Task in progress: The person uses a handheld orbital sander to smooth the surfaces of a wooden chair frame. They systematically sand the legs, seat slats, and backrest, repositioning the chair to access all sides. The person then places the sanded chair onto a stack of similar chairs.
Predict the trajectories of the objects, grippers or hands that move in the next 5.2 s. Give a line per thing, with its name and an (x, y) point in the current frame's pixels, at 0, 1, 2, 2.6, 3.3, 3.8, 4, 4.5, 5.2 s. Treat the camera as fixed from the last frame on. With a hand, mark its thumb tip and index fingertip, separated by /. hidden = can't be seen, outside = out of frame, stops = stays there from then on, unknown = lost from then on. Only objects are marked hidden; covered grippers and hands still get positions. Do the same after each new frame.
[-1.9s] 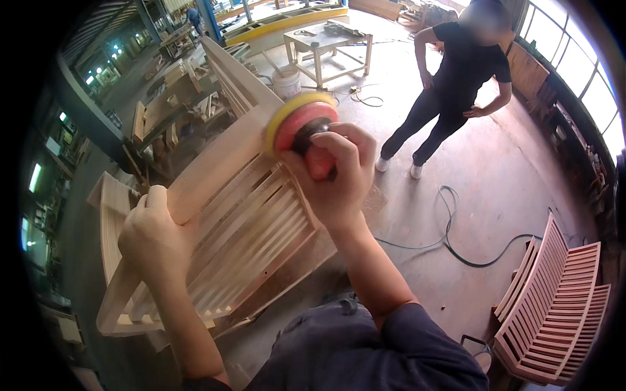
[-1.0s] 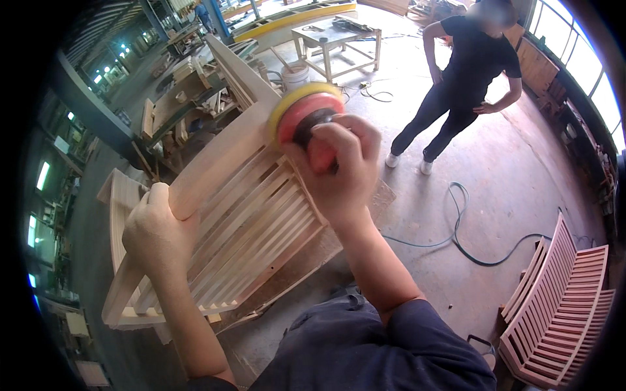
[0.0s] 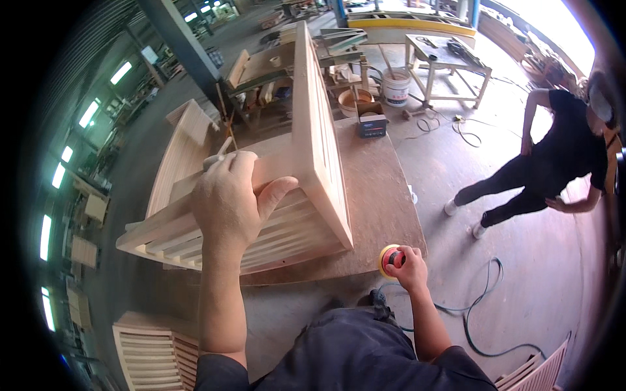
red orbital sander with yellow pad: (393, 261) (402, 241) stops
slatted wooden chair frame: (284, 200) (286, 200) (310, 196) (290, 191) (283, 214) (266, 235) (268, 237) (235, 212) (298, 172)
left hand: (294, 182)/(253, 164) (220, 193)/(213, 190) (167, 267)/(154, 265) (194, 261)/(183, 254) (213, 244)/(170, 237) (199, 298)/(172, 293) (222, 285)/(218, 284) (158, 253)/(148, 245) (230, 168)/(222, 152)
right hand: (391, 267)/(401, 250) (398, 246)/(408, 228) (382, 232)/(394, 212) (370, 217)/(373, 206) (313, 246)/(301, 253) (382, 243)/(384, 239) (373, 227)/(375, 222) (353, 235)/(355, 240) (392, 247)/(406, 233)

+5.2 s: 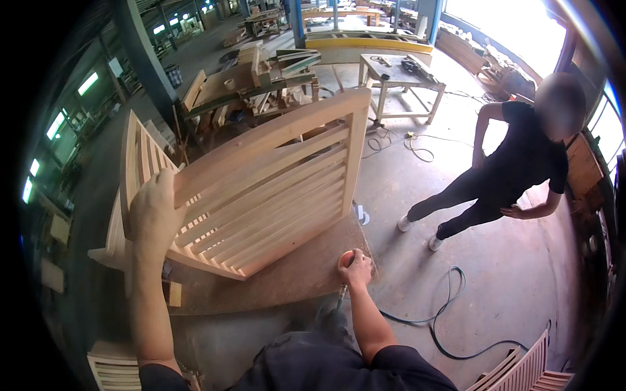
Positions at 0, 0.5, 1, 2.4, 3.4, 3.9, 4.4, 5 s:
red orbital sander with yellow pad: (348, 261) (392, 252) (336, 154) (272, 135) (84, 250) (108, 232) stops
slatted wooden chair frame: (240, 200) (232, 198) (213, 211) (203, 217) (181, 246) (165, 227) (171, 223) (171, 220)
left hand: (177, 199)/(169, 184) (155, 223)/(145, 204) (154, 235)/(141, 209) (161, 229)/(132, 215) (166, 226)/(145, 208) (169, 228)/(150, 213) (176, 230)/(153, 215) (175, 233)/(154, 218)
right hand: (342, 266)/(355, 251) (388, 259)/(399, 242) (362, 167)/(358, 114) (306, 130)/(293, 97) (124, 230)/(114, 214) (139, 223)/(132, 201) stops

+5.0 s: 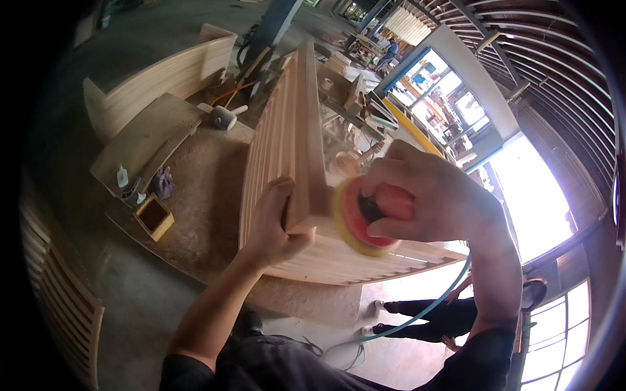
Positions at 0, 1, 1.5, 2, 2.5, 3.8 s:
red orbital sander with yellow pad: (374, 211) (371, 198) (356, 194) (366, 204) (372, 226) (362, 205)
slatted wooden chair frame: (308, 205) (306, 209) (300, 213) (300, 209) (303, 207) (307, 230)
right hand: (380, 233)/(375, 195) (373, 211)/(368, 175) (363, 209)/(358, 169) (374, 217)/(368, 181) (378, 240)/(366, 200) (364, 216)/(365, 178)

